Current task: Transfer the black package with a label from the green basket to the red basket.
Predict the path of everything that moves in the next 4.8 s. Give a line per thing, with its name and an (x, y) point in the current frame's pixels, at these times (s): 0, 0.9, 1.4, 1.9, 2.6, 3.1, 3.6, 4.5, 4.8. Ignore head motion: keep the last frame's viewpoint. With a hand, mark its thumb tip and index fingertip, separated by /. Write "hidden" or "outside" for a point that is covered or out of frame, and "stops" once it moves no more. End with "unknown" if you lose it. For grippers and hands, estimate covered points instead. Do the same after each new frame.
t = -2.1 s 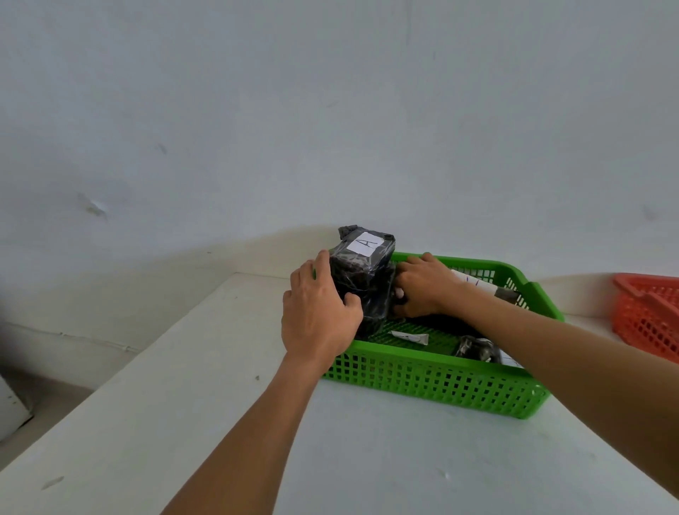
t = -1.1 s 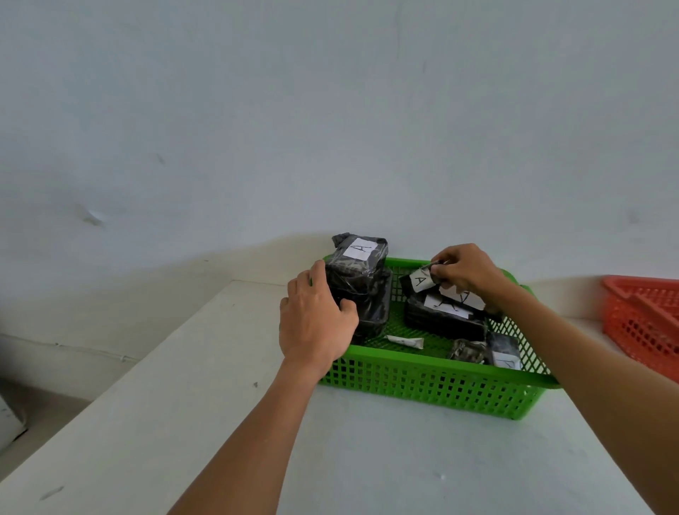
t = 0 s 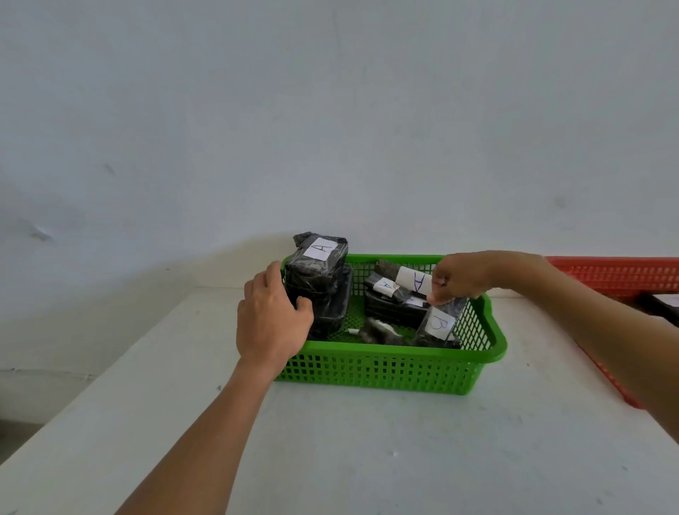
slim black package labeled B: (439, 323) (645, 252) outside (640, 334) (643, 346) (640, 336) stops
squarish dark package labeled B: (380, 334) (380, 334) (380, 334) (380, 334) (380, 334) (380, 334) (377, 339) (394, 301) (418, 294)
left hand: (298, 295)/(275, 263) (470, 273)/(459, 275) (623, 305)/(584, 273) (604, 315)/(572, 261) (604, 317)/(570, 262) (563, 272)/(548, 281) (335, 283)/(336, 293) (327, 281)/(328, 296) (334, 286)/(334, 299)
right hand: (424, 299)/(441, 302) (633, 225)/(628, 202) outside (620, 305)/(611, 295) (614, 331)/(615, 314) (581, 265)/(584, 261) (390, 342)/(382, 325) (400, 293)/(402, 293) (420, 287)/(421, 284)

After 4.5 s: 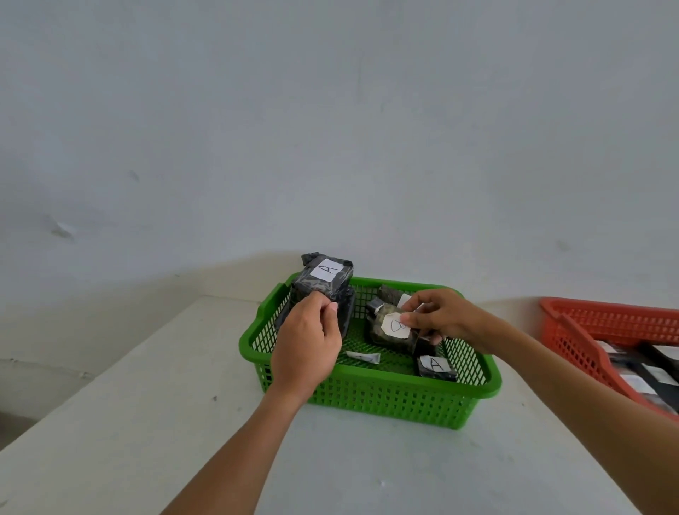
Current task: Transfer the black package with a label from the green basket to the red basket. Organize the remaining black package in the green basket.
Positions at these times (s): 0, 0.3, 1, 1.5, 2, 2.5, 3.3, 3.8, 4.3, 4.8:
squarish dark package labeled B: (394, 328) (416, 324) outside outside outside outside outside hidden hidden hidden
left hand: (330, 302)/(330, 317) (337, 308)/(336, 321) (582, 319)/(567, 322) (622, 377)/(590, 322) (626, 379)/(603, 327) (631, 370)/(594, 321) (380, 282)/(375, 306) (305, 283)/(318, 307) (300, 285)/(313, 313) (312, 287)/(312, 319)
right hand: (400, 321)/(403, 321) (420, 316)/(422, 314) outside outside outside outside (467, 340)/(459, 338) (329, 352)/(342, 389) (297, 350)/(289, 354) (443, 324)/(438, 303)

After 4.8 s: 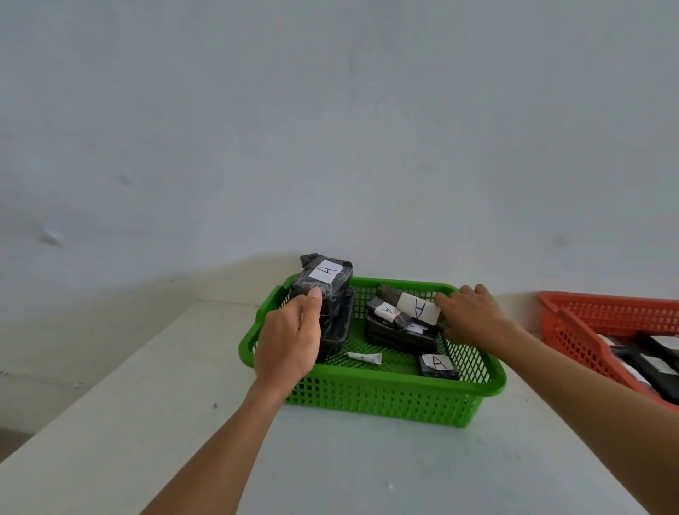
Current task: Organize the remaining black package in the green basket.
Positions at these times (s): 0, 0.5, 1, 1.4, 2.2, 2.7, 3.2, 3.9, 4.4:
chunky black package labeled A: (324, 277) (324, 277) (325, 277) (357, 254) (399, 306) stops
large flat black package labeled A: (337, 321) (337, 321) (337, 321) (337, 321) (337, 321) (309, 310) (347, 305) (367, 329) (373, 325)
left hand: (312, 288)/(312, 321) (311, 290)/(313, 323) (306, 310)/(309, 320) stops
right hand: (444, 321)/(439, 301) (413, 312)/(417, 292) (315, 280)/(333, 300) (377, 269)/(380, 271) (340, 308)/(356, 321) (310, 323)/(349, 342) (377, 285)/(386, 285) (391, 313)/(397, 300) (400, 313)/(401, 297)

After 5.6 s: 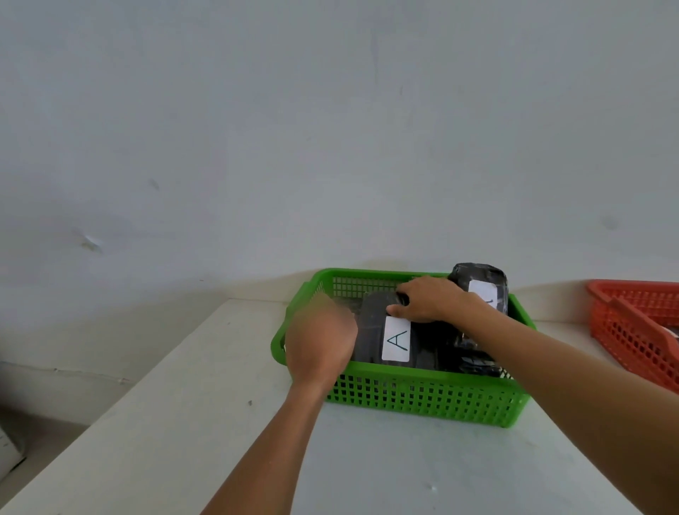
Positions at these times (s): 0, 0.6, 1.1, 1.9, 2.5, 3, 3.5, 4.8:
chunky black package labeled A: (481, 292) (476, 310) (385, 260) (332, 286) (344, 290) stops
large flat black package labeled A: (395, 333) (395, 332) (395, 332) (395, 332) (402, 326) (433, 323) (408, 334) (400, 331)
long thin black package with blue A: (461, 306) (461, 306) (461, 306) (461, 306) (461, 306) (461, 306) (461, 306) (449, 263)
left hand: (336, 309)/(340, 319) (334, 308)/(340, 319) (305, 286)/(315, 298) (321, 307)/(324, 310) (323, 308)/(326, 313) stops
right hand: (386, 308)/(404, 302) (429, 305)/(469, 263) (364, 234)/(391, 220) (348, 274)/(352, 266) (395, 282)/(403, 276) (421, 285)/(417, 294) (402, 292)/(397, 296) (452, 264)/(455, 279)

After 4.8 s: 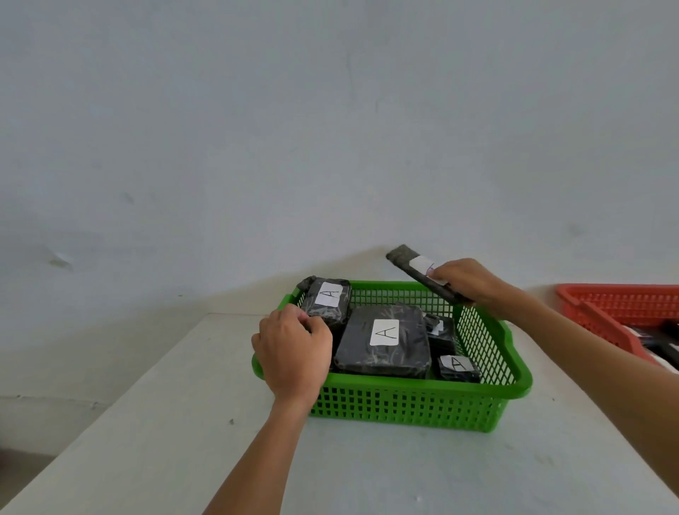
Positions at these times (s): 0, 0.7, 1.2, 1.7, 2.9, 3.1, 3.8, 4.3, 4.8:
long thin black package with blue A: (426, 273) (373, 342) (369, 367) stops
small narrow black package labeled A: (434, 324) (434, 324) (434, 324) (434, 324) (434, 324) (434, 324) (440, 334) (432, 334) (430, 360)
right hand: (431, 273)/(434, 287) (381, 336)/(364, 340) (436, 345)/(426, 297) (416, 344)/(414, 310) (426, 324)/(445, 310) (420, 320)/(447, 310) (430, 321)/(450, 328) (442, 348)/(447, 328) (439, 358)/(431, 353)

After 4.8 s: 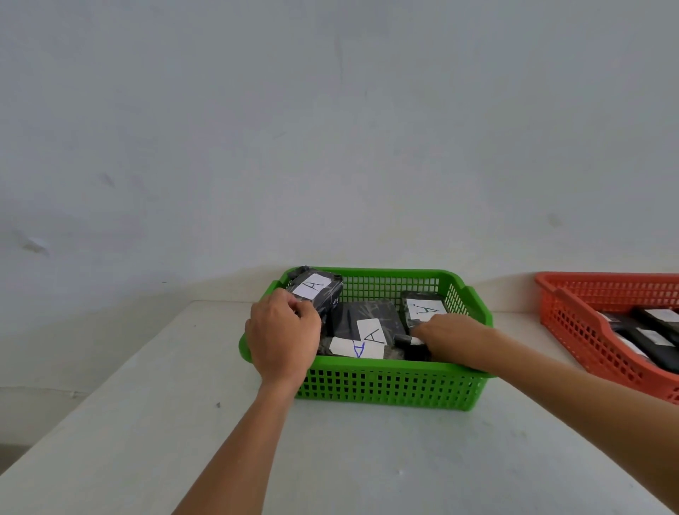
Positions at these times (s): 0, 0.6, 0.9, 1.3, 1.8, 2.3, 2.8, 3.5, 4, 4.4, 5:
small narrow black package labeled A: (414, 341) (421, 299) (410, 314) (424, 295) (418, 290) (420, 297) stops
small square black package labeled A: (441, 354) (441, 354) (441, 354) (441, 354) (441, 354) (444, 353) (448, 352) (434, 332) (428, 322) stops
right hand: (423, 341)/(415, 337) (423, 318)/(427, 302) (418, 324)/(412, 307) (437, 293)/(432, 287) (426, 289)/(423, 273) (422, 342)/(424, 338) (422, 347)/(437, 333) (417, 339)/(435, 323) (439, 331)/(426, 302) (425, 326)/(423, 311) (414, 312)/(448, 306)

